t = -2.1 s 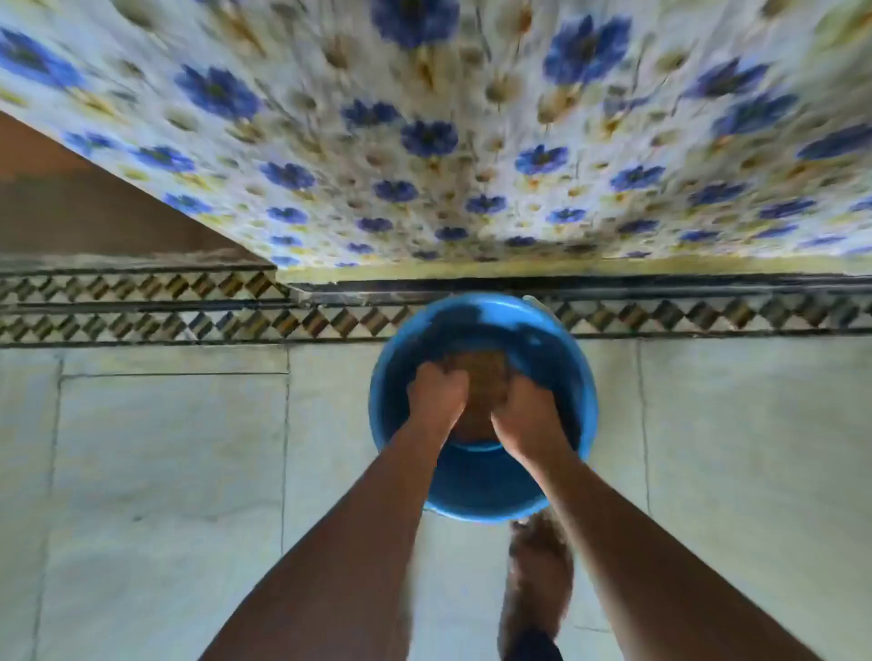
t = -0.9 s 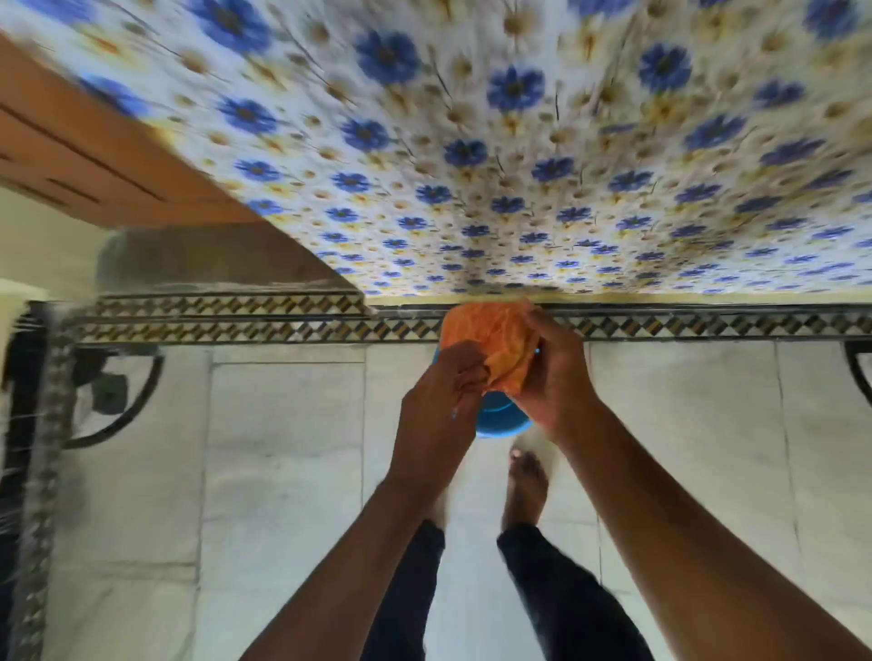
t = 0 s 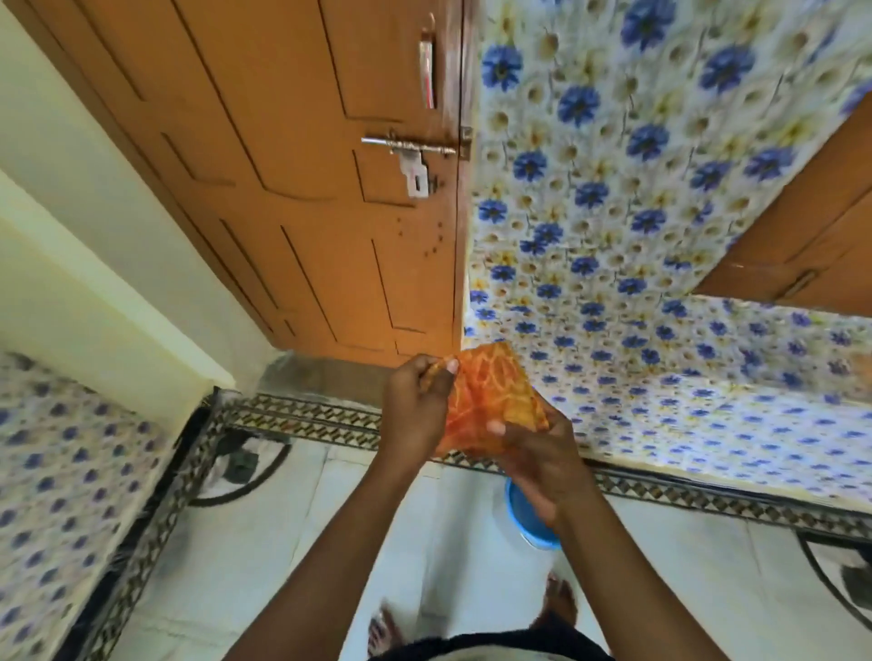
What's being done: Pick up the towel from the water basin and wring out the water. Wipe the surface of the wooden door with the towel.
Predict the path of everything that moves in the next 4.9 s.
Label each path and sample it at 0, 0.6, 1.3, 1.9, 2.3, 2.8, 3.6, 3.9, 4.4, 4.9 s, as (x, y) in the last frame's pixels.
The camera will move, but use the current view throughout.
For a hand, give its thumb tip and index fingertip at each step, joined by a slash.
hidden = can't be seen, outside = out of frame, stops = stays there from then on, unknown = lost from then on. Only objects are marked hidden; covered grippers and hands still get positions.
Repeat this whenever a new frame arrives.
orange patterned towel: (486, 397) (378, 320) (377, 137) outside (436, 36) (419, 49) (426, 40) (422, 37) (426, 43) (429, 52)
left hand: (452, 361)/(450, 388) (349, 289)/(349, 309) (333, 101)/(344, 98) (366, 8)/outside (376, 18)/outside stops
right hand: (486, 426)/(484, 395) (381, 321)/(410, 301) (372, 136)/(390, 127) outside (416, 51)/(439, 32) (396, 63)/(413, 45) (413, 51)/(430, 35) (412, 40)/(431, 32) (408, 55)/(427, 40) (418, 69)/(433, 39)

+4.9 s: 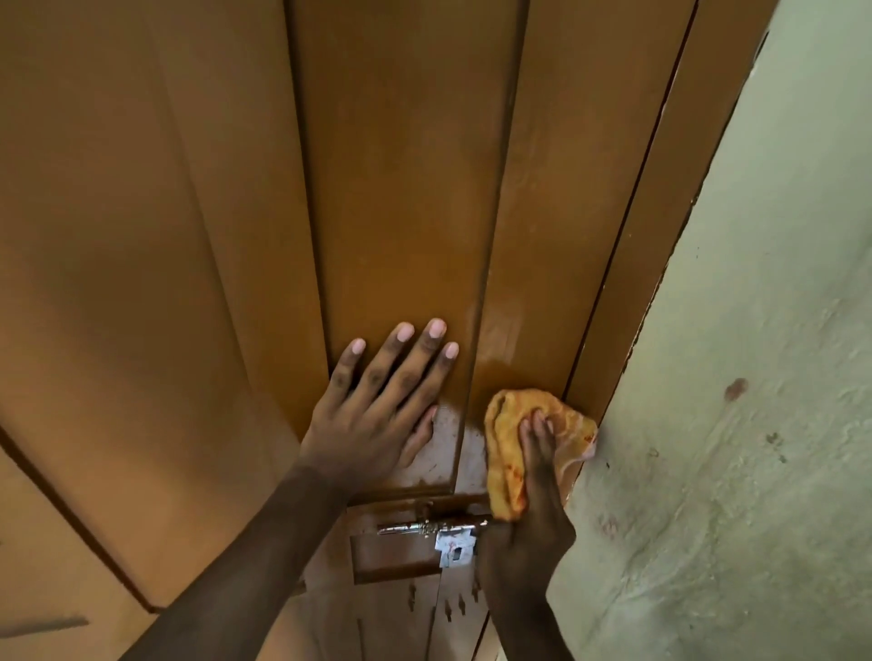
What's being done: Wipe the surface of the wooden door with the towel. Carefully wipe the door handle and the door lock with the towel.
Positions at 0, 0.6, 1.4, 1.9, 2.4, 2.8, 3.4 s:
orange patterned towel: (531, 443) (532, 453) (529, 454) (526, 482) (526, 459) (519, 464) (528, 472)
left hand: (433, 399)/(440, 339) (433, 400)/(438, 340) (432, 399)/(439, 339) (432, 398)/(437, 339) (433, 401)/(440, 340) (433, 403)/(439, 344) (398, 451)/(422, 401)
right hand: (515, 467)/(535, 426) (493, 486)/(524, 445) (493, 482)/(521, 443) (489, 495)/(521, 465) (494, 481)/(533, 452) (490, 478)/(523, 450) (479, 482)/(541, 449)

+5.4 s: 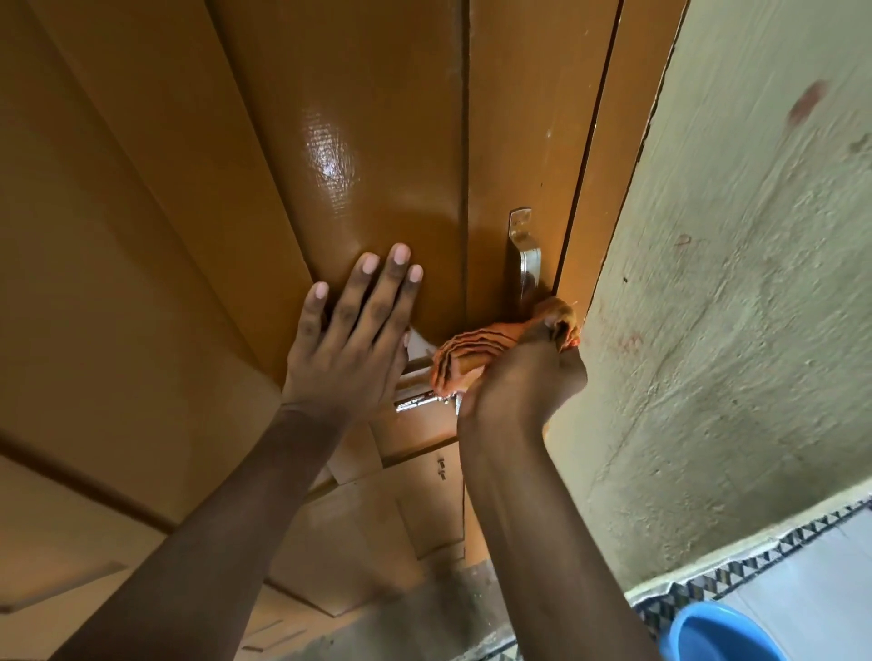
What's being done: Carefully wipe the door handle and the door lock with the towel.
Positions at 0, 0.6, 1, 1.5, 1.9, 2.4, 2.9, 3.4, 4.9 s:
orange patterned towel: (504, 348) (533, 336) (549, 353) (532, 366) (522, 372) (572, 387) (545, 405) (527, 359) (459, 403)
left hand: (409, 334)/(413, 274) (405, 329)/(407, 271) (404, 329)/(405, 270) (404, 330)/(406, 270) (403, 330)/(407, 270) (402, 328)/(406, 267) (382, 364)/(391, 313) (387, 368)/(393, 316) (380, 403)/(379, 333)
right hand: (540, 327)/(541, 310) (518, 351)/(557, 308) (517, 382)/(529, 331) (484, 395)/(505, 338) (474, 393)/(502, 333) (598, 388)/(599, 352) (540, 387)/(558, 368) (537, 349)/(544, 335) (432, 438)/(428, 379)

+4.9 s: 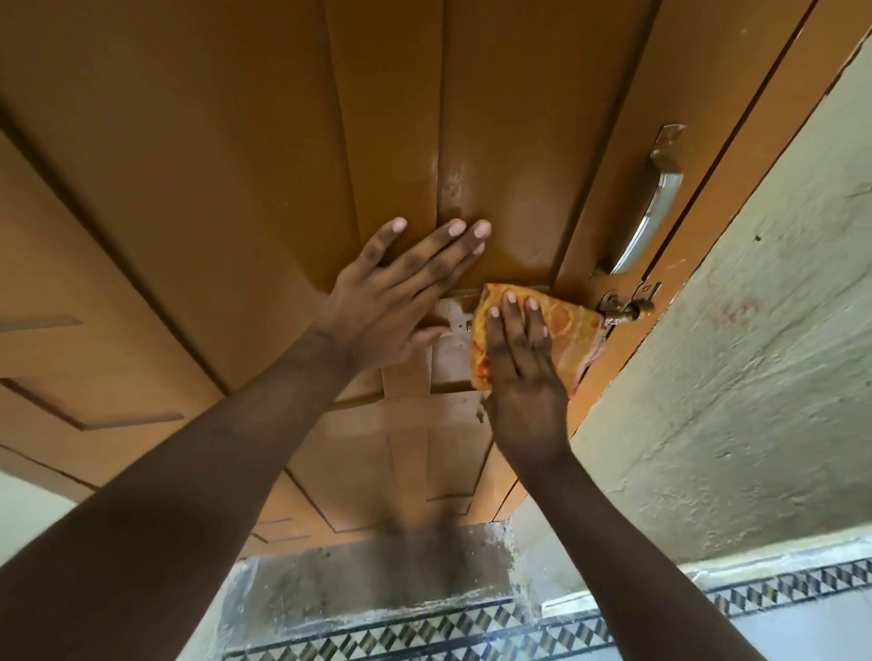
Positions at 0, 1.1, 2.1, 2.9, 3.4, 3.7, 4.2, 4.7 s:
orange patterned towel: (531, 338) (540, 340) (520, 347) (546, 356) (564, 338) (569, 336) (551, 341) (534, 357)
left hand: (454, 317)/(479, 237) (449, 311)/(465, 235) (445, 333)/(437, 246) (471, 346)/(474, 287) (466, 340)/(480, 328) (466, 331)/(477, 328) (473, 332)/(479, 326) (466, 347)/(477, 340)
right hand: (493, 368)/(508, 305) (505, 370)/(507, 315) (488, 380)/(483, 325) (526, 379)/(511, 342) (537, 363)/(560, 303) (556, 363)/(584, 310) (532, 354)/(556, 303) (501, 391)/(531, 324)

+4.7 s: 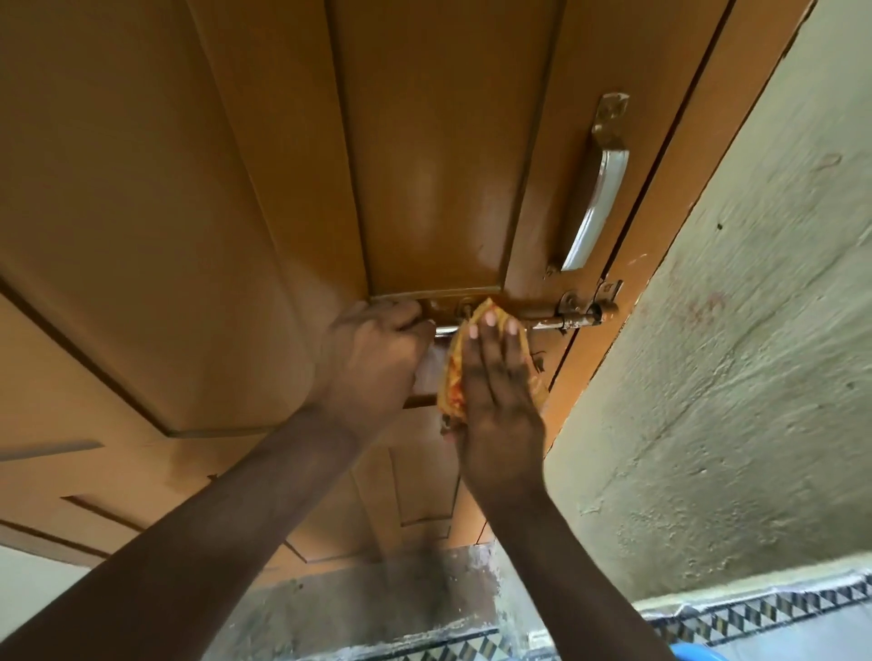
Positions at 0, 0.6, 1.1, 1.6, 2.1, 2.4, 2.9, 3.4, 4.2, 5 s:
orange patterned towel: (488, 365) (516, 344) (490, 362) (542, 343) (502, 362) (522, 359) (552, 364) (583, 333) (531, 353) (502, 371)
left hand: (411, 357)/(421, 348) (407, 340)/(419, 333) (403, 357)/(422, 339) (396, 385)/(425, 359) (416, 361)/(433, 361) (401, 373)/(427, 361) (397, 374)/(431, 358) (404, 362)/(433, 351) (397, 363)/(433, 350) (420, 336)/(441, 338)
right hand: (455, 404)/(482, 329) (506, 369)/(535, 305) (479, 399)/(498, 319) (530, 365)/(559, 307) (487, 391)/(496, 322) (509, 377)/(533, 316) (542, 363)/(587, 325) (562, 339)/(609, 296) (507, 383)/(556, 329) (483, 388)/(522, 345)

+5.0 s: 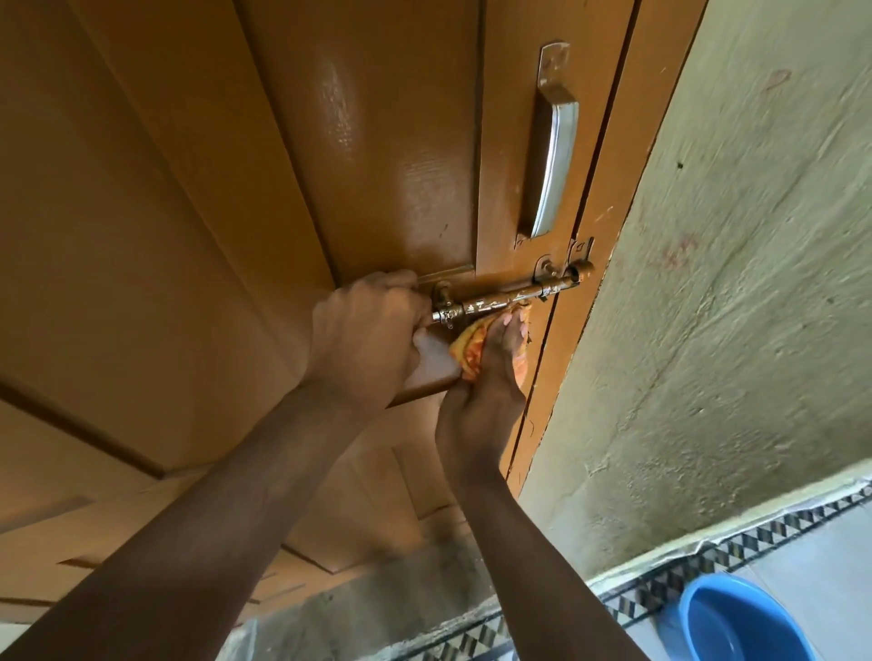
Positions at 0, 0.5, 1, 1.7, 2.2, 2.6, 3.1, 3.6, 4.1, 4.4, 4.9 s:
orange patterned towel: (489, 349) (480, 343) (477, 369) (537, 364) (491, 342) (483, 347) (480, 378) (474, 360) (490, 330) (489, 339) (504, 317)
right hand: (474, 370)/(505, 319) (464, 351)/(508, 304) (451, 407)/(471, 343) (518, 371)/(547, 338) (458, 354)/(495, 325) (455, 368)/(487, 330) (466, 388)/(488, 361) (463, 362)/(470, 337) (473, 346)/(510, 307) (465, 367)/(481, 314) (490, 354)/(501, 300)

